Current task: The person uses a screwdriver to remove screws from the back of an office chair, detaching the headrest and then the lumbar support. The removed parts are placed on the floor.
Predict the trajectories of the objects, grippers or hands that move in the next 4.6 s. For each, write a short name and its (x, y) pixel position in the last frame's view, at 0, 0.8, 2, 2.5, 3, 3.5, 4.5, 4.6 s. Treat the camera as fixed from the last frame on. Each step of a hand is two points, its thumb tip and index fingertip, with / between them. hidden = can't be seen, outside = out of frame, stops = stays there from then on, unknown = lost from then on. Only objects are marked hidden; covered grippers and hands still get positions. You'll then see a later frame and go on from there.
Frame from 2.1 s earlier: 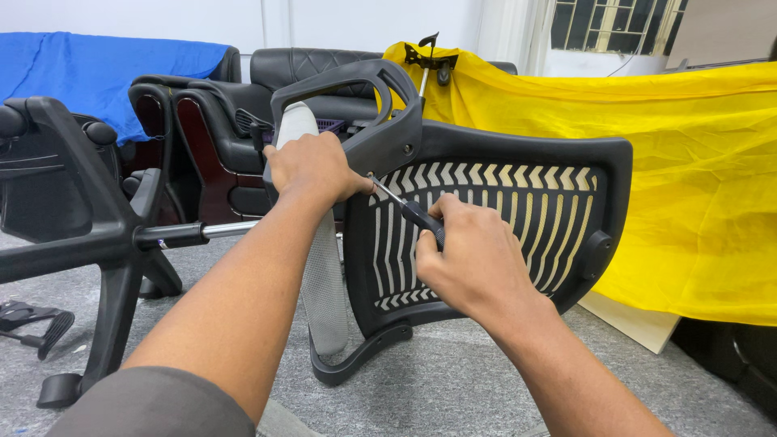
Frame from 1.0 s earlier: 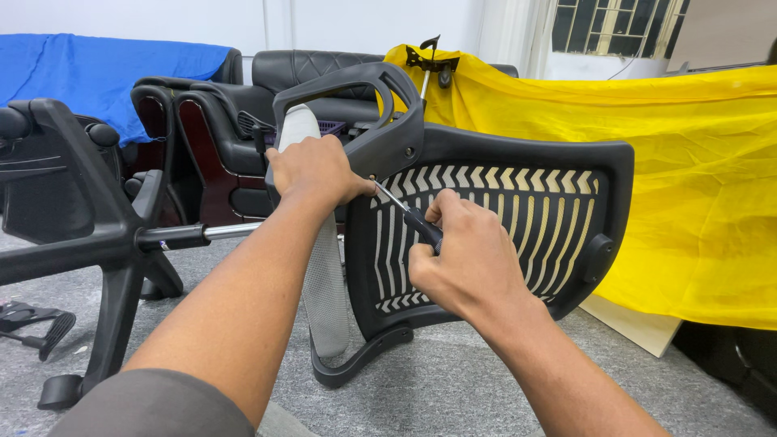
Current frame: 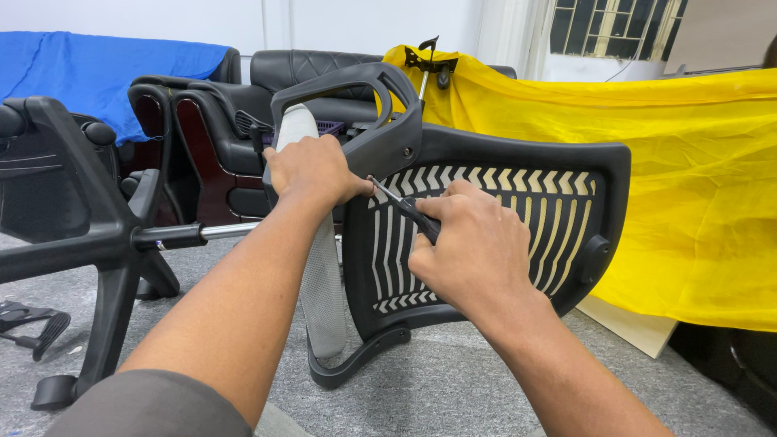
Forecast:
black-handled screwdriver: (415, 214) (416, 219) (422, 215) (417, 209) (421, 220) (419, 220) (430, 223) (426, 227)
right hand: (429, 238)/(423, 207) (425, 241)/(411, 211) (433, 233)/(429, 209) (452, 238)/(424, 216) (431, 239)/(429, 220) (441, 245)/(435, 228) (451, 225)/(431, 231) (436, 238)/(423, 231)

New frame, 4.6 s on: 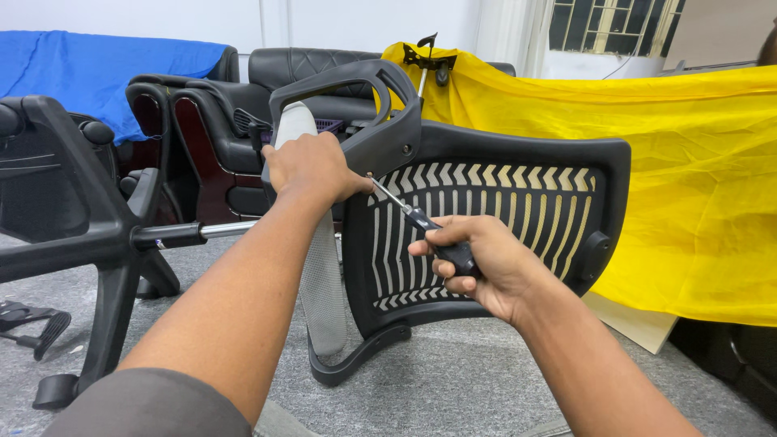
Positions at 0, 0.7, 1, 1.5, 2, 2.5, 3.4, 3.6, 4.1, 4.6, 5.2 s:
black-handled screwdriver: (425, 222) (412, 215) (407, 212) (416, 212) (410, 215) (417, 213) (419, 213) (412, 211) (413, 209) (418, 209) (415, 214)
right hand: (434, 233)/(421, 227) (417, 243)/(411, 245) (431, 253)/(431, 238) (425, 230)/(410, 219) (424, 240)/(414, 192) (428, 238)/(408, 208) (435, 237)/(424, 201) (418, 232)/(414, 201) (427, 221)/(423, 237) (432, 226)/(445, 217) (436, 239)/(433, 212)

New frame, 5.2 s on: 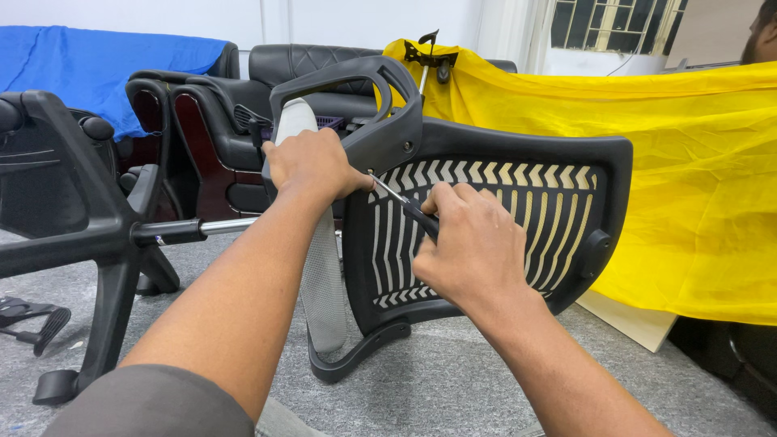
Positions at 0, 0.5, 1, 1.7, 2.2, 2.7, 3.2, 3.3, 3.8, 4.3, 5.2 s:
right hand: (439, 239)/(435, 212) (425, 228)/(429, 211) (432, 237)/(436, 214) (432, 235)/(426, 203) (428, 232)/(435, 217) (441, 244)/(440, 219) (427, 230)/(422, 227) (428, 233)/(424, 230) (428, 230)/(425, 220) (439, 242)/(426, 203) (437, 238)/(436, 209)

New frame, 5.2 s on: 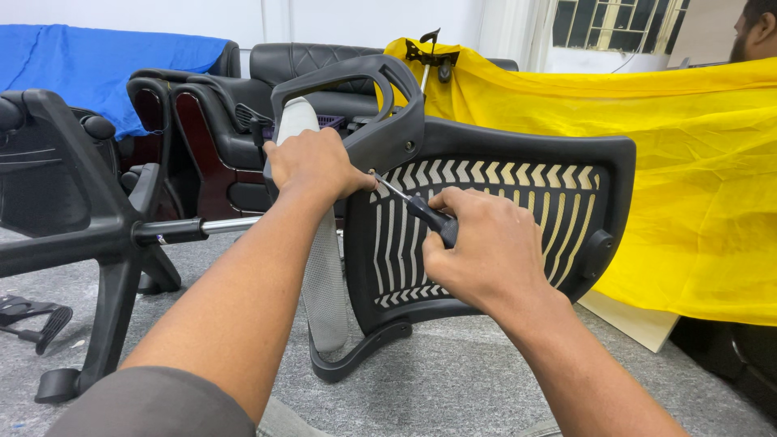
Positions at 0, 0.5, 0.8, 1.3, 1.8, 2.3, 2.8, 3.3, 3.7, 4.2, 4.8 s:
black-handled screwdriver: (421, 210) (426, 208) (429, 220) (446, 213) (451, 182) (450, 180) (453, 148) (447, 175) (449, 151) (451, 154) (445, 208)
right hand: (437, 236)/(437, 207) (456, 245)/(434, 208) (456, 259)/(443, 219) (455, 223)/(460, 209) (463, 192)/(462, 176) (460, 189)/(457, 175) (477, 151)/(459, 139) (460, 185)/(453, 169) (474, 159)/(455, 149) (473, 162)/(453, 146) (451, 222)/(454, 204)

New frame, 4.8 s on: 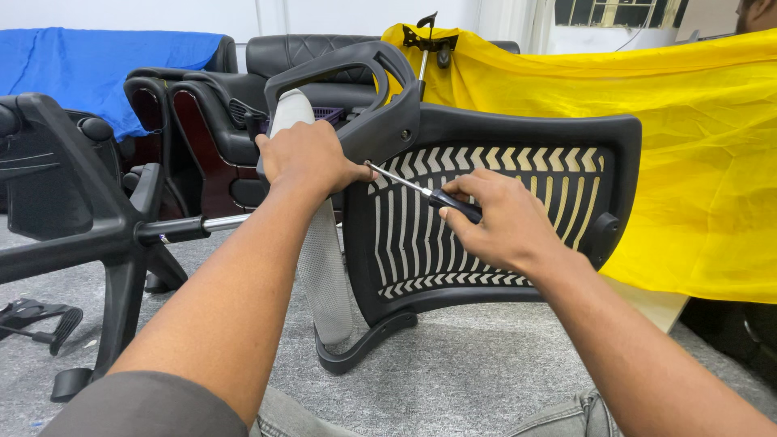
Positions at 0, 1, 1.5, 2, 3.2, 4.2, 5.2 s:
black-handled screwdriver: (441, 199) (412, 200) (411, 205) (422, 203) (401, 214) (423, 203) (417, 204)
left hand: (376, 180)/(325, 156) (374, 180)/(326, 156) (375, 179)/(327, 152) (376, 178)/(326, 152) (362, 177)/(343, 135) (368, 178)/(339, 124) (365, 179)/(339, 125)
right hand: (447, 213)/(450, 195) (428, 222)/(420, 204) (427, 236)/(417, 207) (434, 230)/(449, 203) (410, 232)/(408, 227) (436, 221)/(423, 198) (432, 229)/(428, 200)

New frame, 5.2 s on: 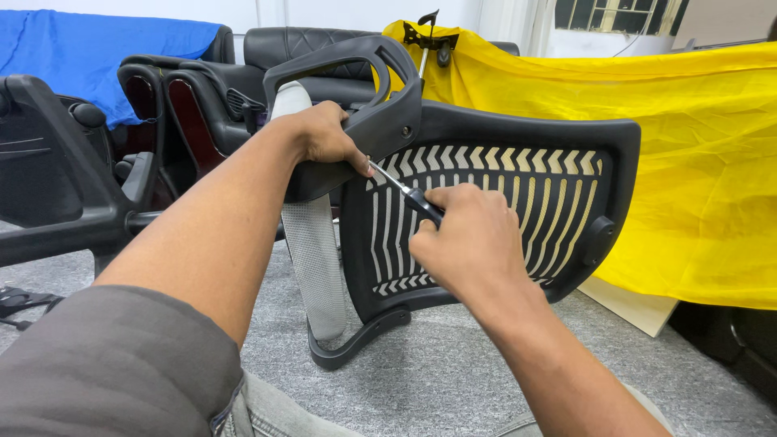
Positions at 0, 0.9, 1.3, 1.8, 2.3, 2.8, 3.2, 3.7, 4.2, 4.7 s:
black-handled screwdriver: (419, 202) (416, 193) (415, 205) (426, 201) (424, 204) (416, 199) (419, 208) (409, 201) (419, 205) (402, 198)
right hand: (434, 227)/(430, 198) (441, 210)/(445, 208) (432, 233)/(436, 209) (450, 200)/(434, 203) (449, 205)/(434, 208) (428, 225)/(424, 193) (445, 212)/(424, 216) (421, 215)/(413, 191) (440, 208)/(423, 211) (421, 238)/(414, 203)

